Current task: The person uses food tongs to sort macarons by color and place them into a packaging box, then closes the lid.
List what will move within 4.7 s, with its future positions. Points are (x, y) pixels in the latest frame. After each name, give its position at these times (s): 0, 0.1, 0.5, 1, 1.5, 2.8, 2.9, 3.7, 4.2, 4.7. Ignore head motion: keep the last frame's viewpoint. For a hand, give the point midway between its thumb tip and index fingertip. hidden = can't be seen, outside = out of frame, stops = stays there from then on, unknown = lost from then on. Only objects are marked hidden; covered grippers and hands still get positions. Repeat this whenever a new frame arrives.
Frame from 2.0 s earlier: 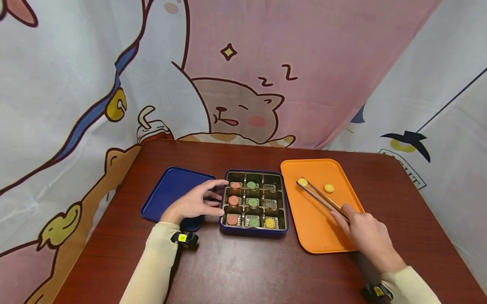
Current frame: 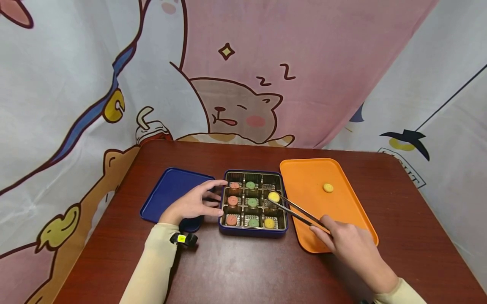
metal food tongs: (307, 216) (307, 216) (306, 216) (313, 214) (329, 209) (351, 207) (351, 207) (351, 209) (344, 208) (324, 206)
yellow macaron: (328, 187) (328, 187) (328, 187) (328, 187) (328, 187) (328, 187) (328, 187) (327, 187) (317, 184) (293, 183)
right hand: (325, 233) (325, 233) (325, 232) (331, 230) (345, 224) (368, 220) (368, 221) (367, 223) (358, 220) (340, 220)

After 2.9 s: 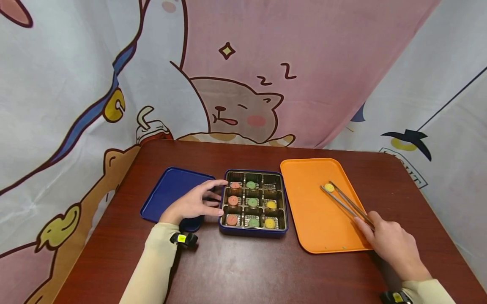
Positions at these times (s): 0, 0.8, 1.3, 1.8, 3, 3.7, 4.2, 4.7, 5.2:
metal food tongs: (352, 208) (352, 209) (345, 208) (324, 207) (304, 200) (317, 200) (348, 200) (381, 207) (390, 213)
yellow macaron: (329, 187) (328, 187) (317, 185) (294, 183) (272, 185) stops
right hand: (368, 221) (368, 223) (359, 221) (341, 221) (320, 214) (333, 214) (365, 216) (396, 219) (407, 228)

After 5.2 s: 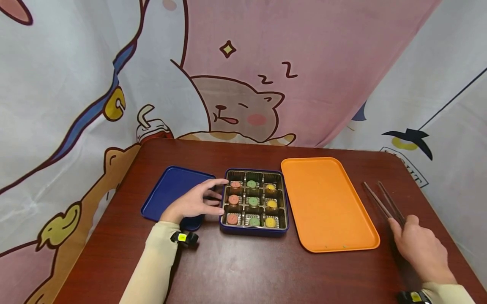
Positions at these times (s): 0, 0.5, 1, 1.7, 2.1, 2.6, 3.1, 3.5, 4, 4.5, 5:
metal food tongs: (391, 212) (392, 212) (390, 213) (385, 207) (396, 223) stops
left hand: (231, 196) (232, 196) (232, 196) (232, 196) (231, 196) (214, 194) (177, 193) (161, 190) (167, 194) (160, 194) (160, 194)
right hand: (408, 227) (410, 230) (405, 231) (395, 213) (346, 197) (289, 191) (239, 197) (220, 203) stops

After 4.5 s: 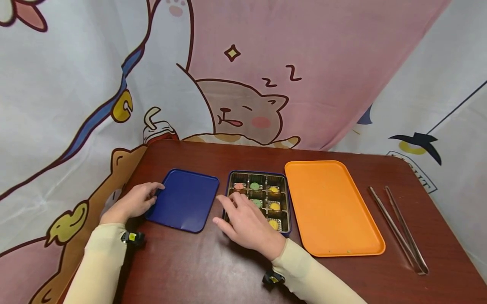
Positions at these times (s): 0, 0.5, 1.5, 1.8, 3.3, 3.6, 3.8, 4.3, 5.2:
dark blue square box lid: (183, 199) (182, 200) (187, 196) (193, 197) (263, 200) (265, 202) (265, 199) (267, 188) (259, 197)
left hand: (165, 195) (164, 195) (166, 191) (171, 191) (238, 194) (235, 191) (235, 191) (233, 187) (238, 180)
right hand: (221, 209) (222, 208) (222, 203) (224, 200) (300, 203) (306, 203) (304, 202) (308, 197) (292, 185)

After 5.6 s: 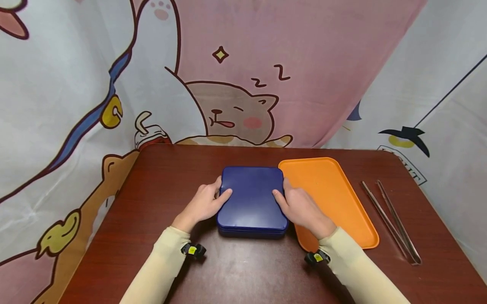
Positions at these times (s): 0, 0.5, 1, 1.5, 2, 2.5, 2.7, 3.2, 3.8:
left hand: (231, 183) (232, 185) (231, 186) (231, 186) (231, 179) (244, 178) (244, 180) (242, 182) (246, 206)
right hand: (284, 185) (285, 187) (284, 188) (284, 189) (283, 183) (271, 184) (271, 184) (270, 187) (269, 211)

